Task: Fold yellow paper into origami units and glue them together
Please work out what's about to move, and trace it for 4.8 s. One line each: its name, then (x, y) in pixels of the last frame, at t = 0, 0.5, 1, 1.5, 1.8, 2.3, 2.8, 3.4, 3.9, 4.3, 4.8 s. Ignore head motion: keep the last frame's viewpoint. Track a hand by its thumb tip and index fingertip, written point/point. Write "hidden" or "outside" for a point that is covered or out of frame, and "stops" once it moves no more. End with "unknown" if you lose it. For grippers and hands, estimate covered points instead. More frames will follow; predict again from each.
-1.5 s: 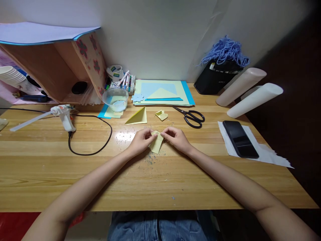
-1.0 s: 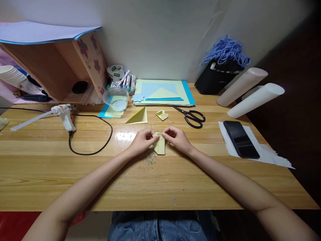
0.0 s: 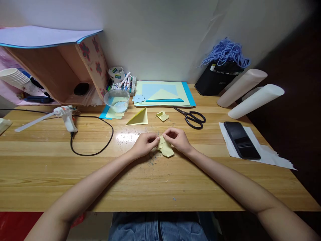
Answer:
small yellow origami unit: (165, 147) (165, 147) (163, 142) (160, 136) (159, 130) (162, 135) (158, 136) stops
left hand: (160, 139)/(157, 147) (160, 139)/(157, 147) (158, 136)/(157, 143) (154, 130)/(154, 137) (154, 131)/(153, 132) (161, 137)/(163, 143) (158, 134)/(162, 139) (157, 133)/(160, 138) (159, 135)/(163, 141) (160, 136)/(159, 139) (160, 137)/(157, 143)
right hand: (163, 137)/(164, 138) (162, 138)/(162, 137) (160, 141)/(162, 140) (165, 130)/(163, 135) (164, 132)/(166, 134) (169, 132)/(167, 131) (167, 137)/(160, 132) (165, 139)/(159, 131) (164, 135)/(165, 136) stops

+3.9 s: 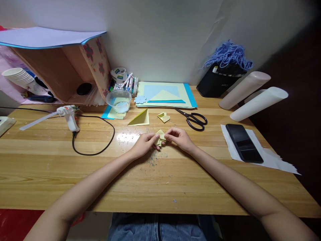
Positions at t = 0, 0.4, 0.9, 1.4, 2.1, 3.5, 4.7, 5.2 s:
left hand: (161, 136)/(164, 142) (161, 137)/(160, 140) (162, 138)/(159, 144) (163, 141)/(160, 147) (163, 141)/(160, 147) (163, 139)/(160, 147) (163, 142)/(159, 143) (164, 142)/(162, 142)
right hand: (165, 136)/(166, 137) (164, 139)/(167, 139) (165, 137)/(167, 139) (164, 139)/(166, 137) (164, 139)/(168, 138) (165, 137)/(168, 142) (163, 143)/(167, 148) (163, 142)/(166, 144)

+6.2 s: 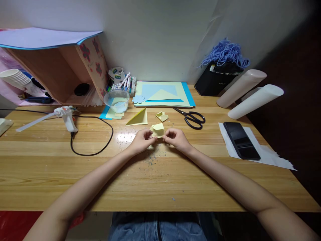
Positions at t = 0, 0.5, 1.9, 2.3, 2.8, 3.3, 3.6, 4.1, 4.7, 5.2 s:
small yellow origami unit: (157, 131) (157, 131) (158, 132) (157, 139) (159, 136) (159, 134) (159, 134) (168, 121) (172, 114) (172, 114)
left hand: (159, 138)/(158, 137) (159, 138)/(158, 136) (159, 135)/(157, 144) (158, 142)/(152, 148) (156, 133)/(151, 141) (158, 136)/(155, 141) (158, 136)/(154, 142) (150, 128)/(151, 128) (127, 118)/(128, 120) (127, 119)/(129, 115)
right hand: (162, 138)/(167, 140) (164, 133)/(164, 134) (161, 139)/(165, 140) (163, 135)/(161, 135) (163, 138)/(166, 139) (162, 135)/(164, 137) (161, 136)/(166, 138) (171, 123)/(172, 119) (176, 124)/(177, 116) (171, 128)/(168, 120)

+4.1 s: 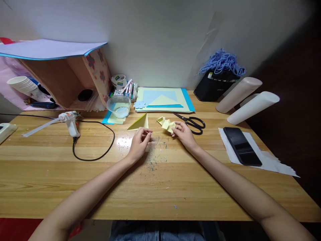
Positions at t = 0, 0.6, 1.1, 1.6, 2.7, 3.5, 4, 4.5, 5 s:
small yellow origami unit: (170, 127) (173, 120) stops
creased yellow paper sheet: (140, 123) (136, 122) (138, 125) (158, 141) (159, 141) (160, 142) stops
left hand: (151, 134)/(152, 133) (129, 123)/(130, 125) (129, 124)/(131, 121) (157, 141)/(155, 135) (159, 142)/(158, 142) (157, 140)/(156, 142) (157, 141)/(156, 143) (157, 140)/(155, 143) (158, 141)/(154, 146)
right hand: (172, 129)/(173, 124) (177, 129)/(178, 122) (172, 134)/(169, 126) (167, 147)/(163, 148) (165, 141)/(168, 139) (168, 137)/(170, 137) stops

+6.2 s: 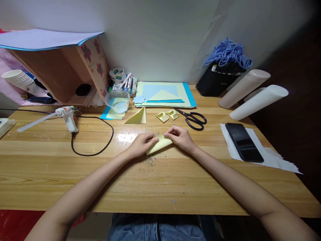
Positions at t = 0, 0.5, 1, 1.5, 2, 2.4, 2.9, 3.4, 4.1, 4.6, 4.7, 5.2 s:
creased yellow paper sheet: (160, 145) (160, 146) (157, 140) (156, 138) (157, 138) (156, 142) (157, 142) (156, 143) (157, 144) (159, 137) (159, 135) (160, 133)
left hand: (158, 139)/(155, 145) (159, 140)/(157, 144) (155, 134)/(152, 141) (154, 133)/(151, 140) (155, 133)/(152, 139) (156, 133)/(156, 138) (156, 133)/(157, 138) (156, 133)/(155, 140) (157, 135)/(157, 140) (157, 134)/(153, 142) (158, 136)/(152, 144) (157, 135)/(151, 145)
right hand: (165, 135)/(167, 136) (165, 136)/(166, 137) (160, 138)/(161, 140) (158, 141)/(159, 143) (160, 137)/(161, 142) (160, 139)/(164, 143) (162, 135)/(166, 139) (162, 136)/(167, 141) (167, 131)/(166, 142) (165, 133)/(166, 139) (166, 131)/(167, 139) (164, 133)/(166, 144)

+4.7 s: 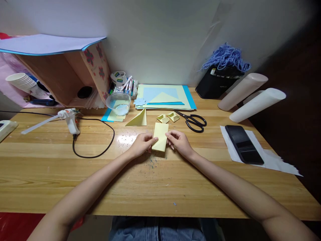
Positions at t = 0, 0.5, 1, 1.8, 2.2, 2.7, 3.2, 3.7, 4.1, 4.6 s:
creased yellow paper sheet: (160, 137) (161, 135) (161, 133) (158, 130) (159, 130) (163, 133) (167, 131) (165, 131) (163, 130) (166, 131)
left hand: (159, 138)/(153, 146) (158, 137)/(152, 147) (159, 139)/(156, 146) (158, 136)/(155, 144) (158, 137)/(156, 146) (160, 141)/(156, 149) (162, 144)/(158, 150) (160, 140)/(157, 150) (159, 139)/(154, 149) (160, 142)/(156, 151)
right hand: (166, 133)/(168, 141) (165, 135)/(167, 146) (162, 138)/(166, 147) (161, 142)/(164, 150) (161, 143)/(164, 149) (161, 143)/(162, 143) (163, 138)/(162, 143) (163, 137)/(165, 144) (172, 129)/(173, 135) (162, 144)/(159, 143)

